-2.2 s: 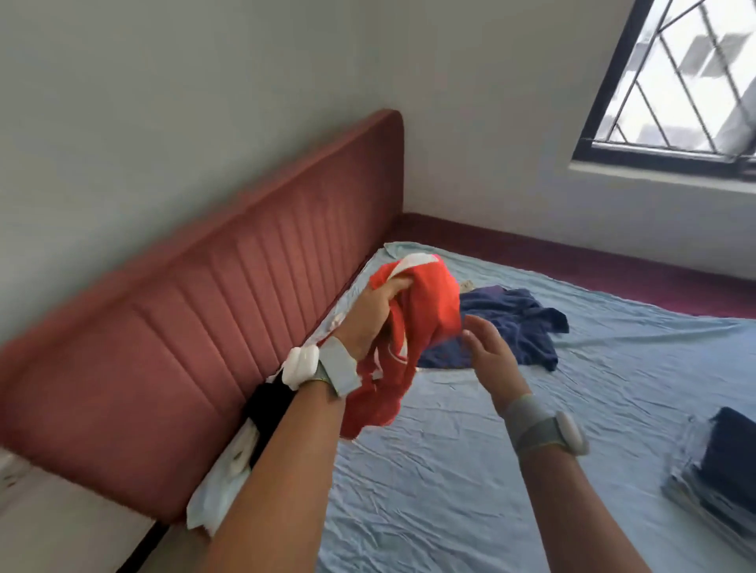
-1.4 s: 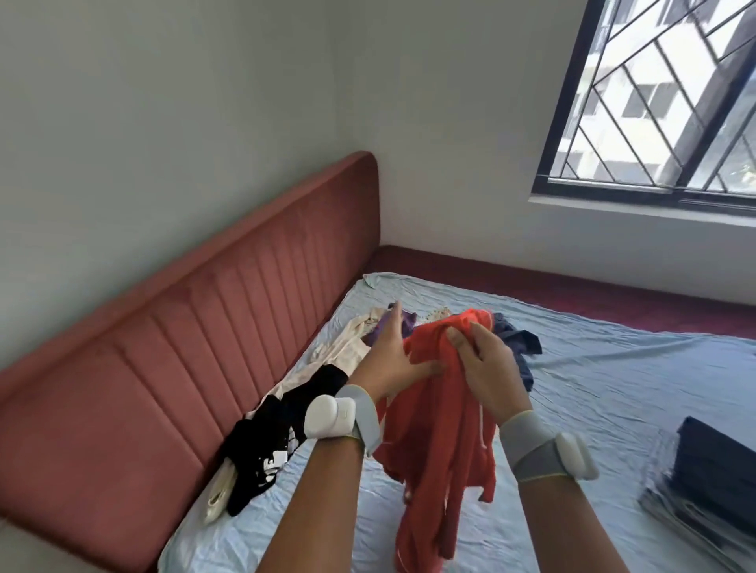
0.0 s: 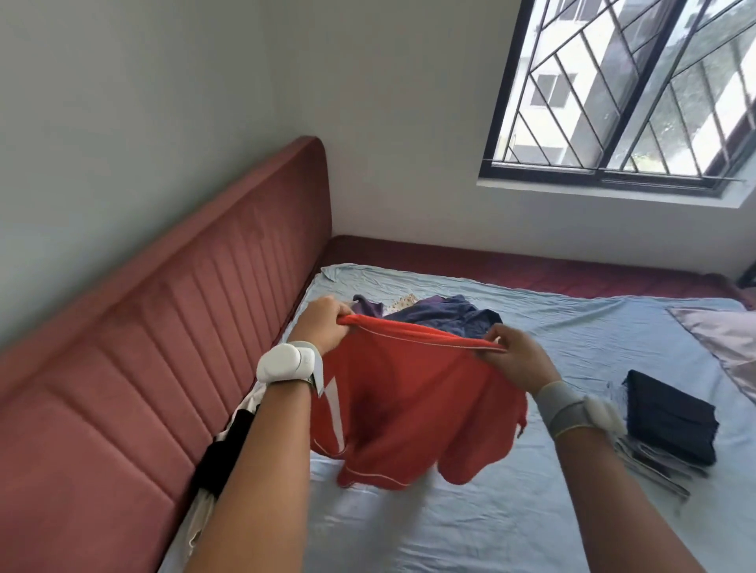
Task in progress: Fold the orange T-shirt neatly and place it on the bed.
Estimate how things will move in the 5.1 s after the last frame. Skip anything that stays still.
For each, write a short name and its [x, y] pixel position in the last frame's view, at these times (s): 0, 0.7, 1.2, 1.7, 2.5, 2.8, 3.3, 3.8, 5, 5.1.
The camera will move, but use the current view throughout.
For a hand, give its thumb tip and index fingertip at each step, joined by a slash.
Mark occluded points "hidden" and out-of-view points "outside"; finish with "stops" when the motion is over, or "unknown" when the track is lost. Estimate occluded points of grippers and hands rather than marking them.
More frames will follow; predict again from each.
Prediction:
orange polo T-shirt: [413, 396] [491, 406] [554, 429] [576, 445] [531, 291] [520, 383] [494, 468] [496, 473] [476, 466] [478, 467]
left hand: [351, 324]/[353, 327] [391, 302]/[394, 283] [524, 380]/[471, 367] [491, 351]/[474, 343] [470, 278]/[465, 277] [446, 409]/[452, 408] outside/[443, 559] [378, 484]/[366, 481] [500, 546]/[487, 498] [530, 547]/[519, 499]
right hand: [473, 351]/[484, 350] [563, 344]/[570, 337] [615, 383]/[613, 377] [643, 359]/[634, 351] [622, 309]/[612, 301] [595, 455]/[586, 441] outside [443, 535]/[445, 511] [546, 535]/[553, 523] [601, 562]/[624, 552]

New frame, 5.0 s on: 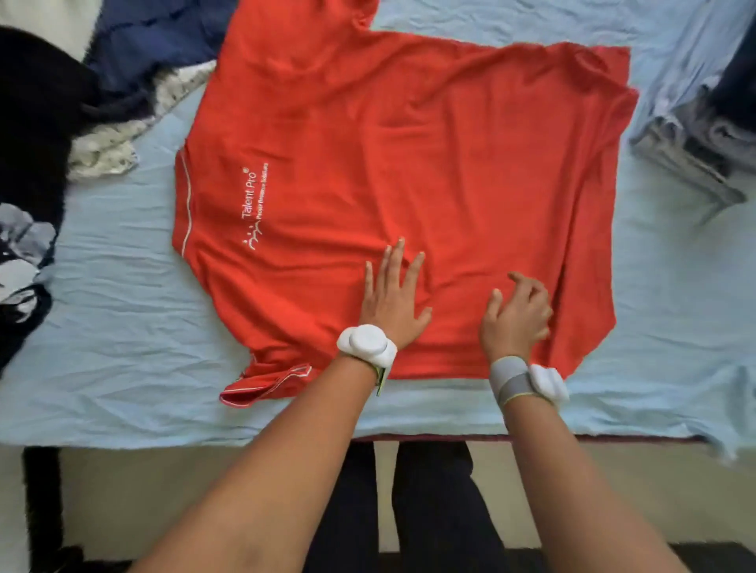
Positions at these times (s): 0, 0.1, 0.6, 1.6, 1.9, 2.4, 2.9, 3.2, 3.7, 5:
orange polo T-shirt: [408, 201] [412, 200] [422, 206] [445, 187] [433, 195] [431, 203] [433, 201] [442, 186] [436, 152] [420, 158]
left hand: [429, 308]/[419, 249] [472, 304]/[471, 244] [545, 322]/[535, 258] [535, 177]/[517, 134] [535, 179]/[520, 133] [552, 228]/[546, 181] [500, 367]/[526, 330] [523, 307]/[529, 298] [505, 187]/[509, 168] [223, 194]/[223, 187]
right hand: [499, 292]/[516, 273] [568, 312]/[606, 297] [623, 337]/[654, 324] [529, 127]/[532, 91] [591, 96]/[616, 66] [567, 293]/[586, 263] [598, 361]/[592, 358] [602, 314]/[588, 313] [641, 192]/[630, 174] [328, 224]/[326, 214]

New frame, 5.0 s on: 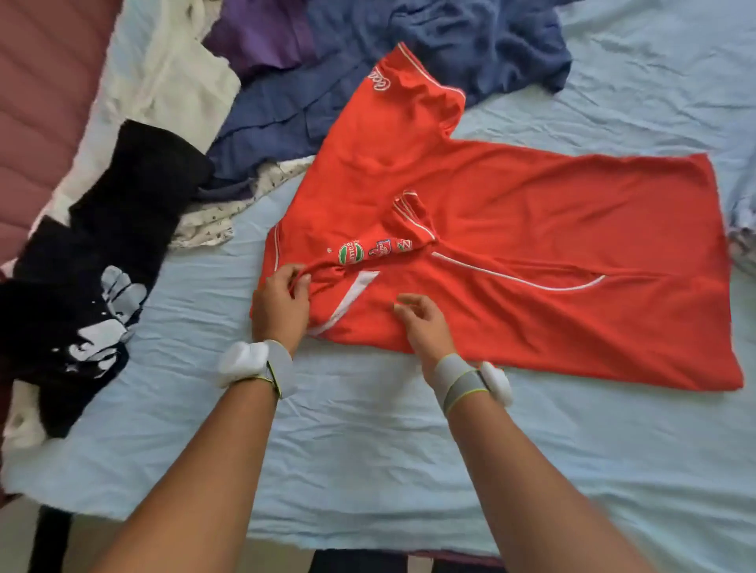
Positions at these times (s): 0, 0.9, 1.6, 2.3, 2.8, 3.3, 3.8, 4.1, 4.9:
orange polo T-shirt: [496, 254] [477, 257] [486, 255] [497, 248] [493, 239] [504, 249] [512, 286] [491, 286] [487, 288]
left hand: [303, 276]/[302, 268] [338, 253]/[367, 272] [355, 279]/[330, 249] [437, 252]/[441, 235] [570, 213]/[550, 184] [571, 151]/[541, 155] [530, 243]/[520, 238] [417, 152]/[402, 137] [322, 242]/[308, 245]
right hand: [397, 309]/[395, 299] [355, 317]/[361, 320] [405, 304]/[414, 273] [569, 260]/[569, 241] [584, 233]/[597, 202] [675, 199]/[666, 193] [560, 282]/[551, 260] [456, 220]/[455, 196] [421, 291]/[424, 260]

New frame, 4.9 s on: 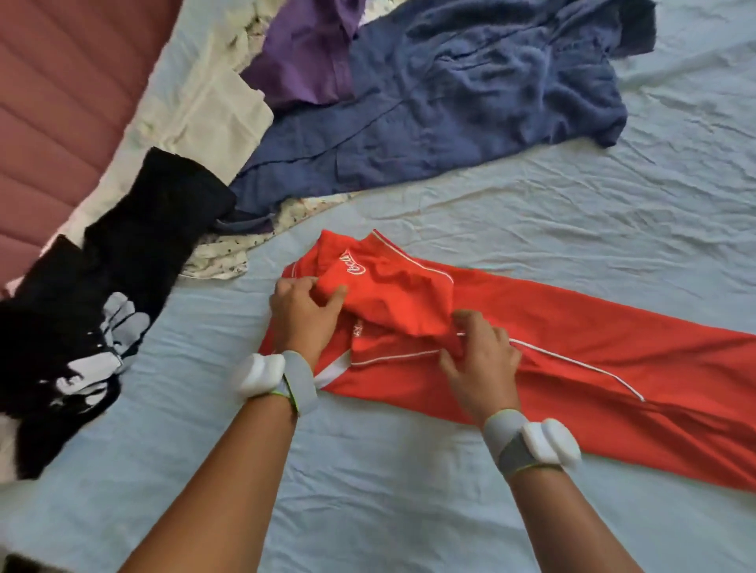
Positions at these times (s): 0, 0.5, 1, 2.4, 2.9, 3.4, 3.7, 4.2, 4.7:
orange polo T-shirt: [520, 360] [516, 352] [476, 350] [405, 324] [416, 226] [424, 309] [427, 310] [429, 300] [525, 381]
left hand: [340, 288]/[325, 289] [426, 328]/[416, 284] [563, 388]/[555, 336] [311, 285]/[303, 273] [291, 133]/[398, 171] [341, 341]/[372, 375] [369, 341]/[355, 372] [369, 336]/[358, 312] [747, 482]/[706, 428]
right hand: [443, 353]/[450, 318] [448, 343]/[450, 313] [605, 375]/[636, 362] [485, 350]/[535, 332] [356, 209]/[325, 134] [389, 456]/[365, 421] [440, 397]/[483, 368] [469, 358]/[463, 329] outside

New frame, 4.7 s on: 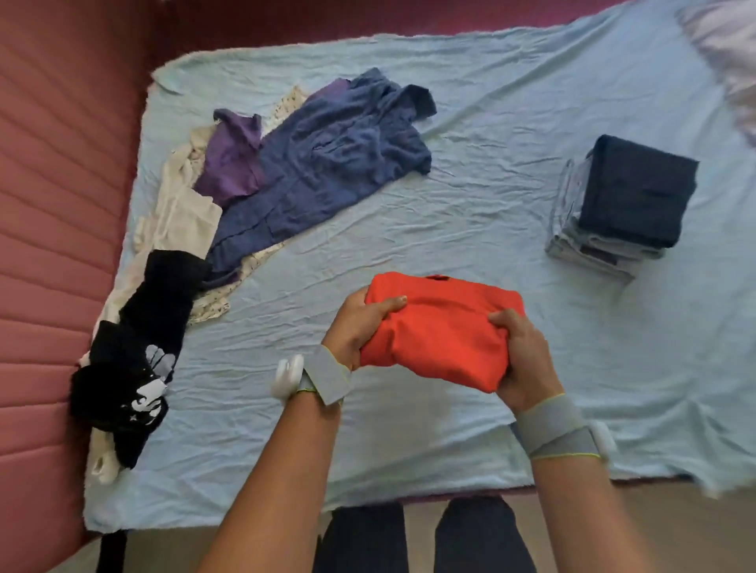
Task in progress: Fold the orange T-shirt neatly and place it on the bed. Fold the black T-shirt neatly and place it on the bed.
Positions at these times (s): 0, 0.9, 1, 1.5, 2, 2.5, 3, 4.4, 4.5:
orange polo T-shirt: [441, 330] outside outside [695, 403] stops
black T-shirt with white lettering: [139, 352] [139, 352] [139, 352] [139, 352] [139, 352] [139, 352] [104, 334] [252, 565] [240, 548]
left hand: [412, 301]/[409, 292] [751, 312]/[722, 294] [696, 352]/[646, 332] [542, 324]/[532, 318] [255, 311]/[259, 305] [151, 335]/[157, 328] [131, 339]/[115, 327] [73, 480]/[121, 472] outside/[71, 453]
right hand: [489, 322]/[492, 313] outside [723, 401]/[746, 410] [603, 335]/[605, 317] [283, 310]/[270, 303] [183, 326]/[181, 317] [124, 289]/[133, 294] [246, 356]/[214, 387] [289, 370]/[263, 398]

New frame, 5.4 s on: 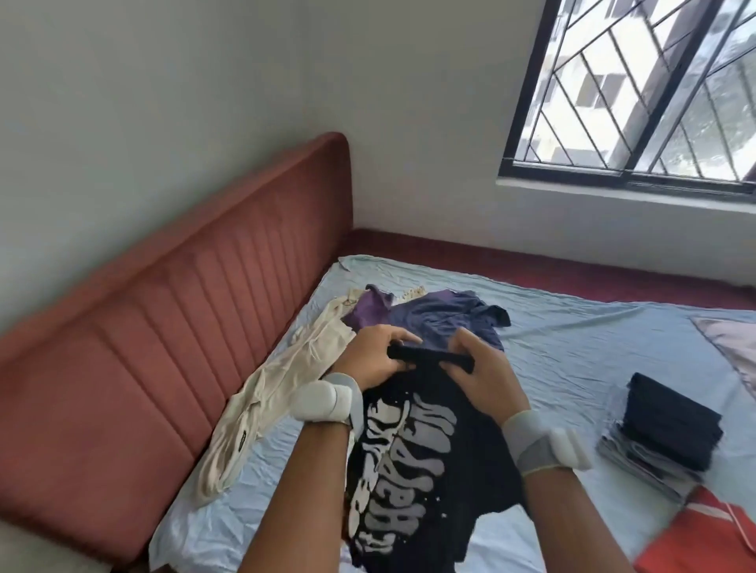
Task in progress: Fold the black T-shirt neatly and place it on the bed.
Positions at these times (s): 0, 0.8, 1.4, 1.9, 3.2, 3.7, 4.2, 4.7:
black T-shirt with white lettering: [425, 455] [416, 370] [486, 360] [511, 327] [479, 450] [473, 449] stops
left hand: [413, 365]/[422, 343] [360, 294]/[385, 273] [433, 299]/[431, 292] [445, 255]/[445, 258] [421, 494]/[404, 490] [378, 443]/[375, 447] [408, 438]/[398, 420] [420, 460]/[414, 438]
right hand: [443, 365]/[453, 357] [456, 348]/[463, 343] [562, 334]/[551, 327] [585, 290]/[582, 288] [481, 519]/[495, 525] [426, 476]/[432, 455] stops

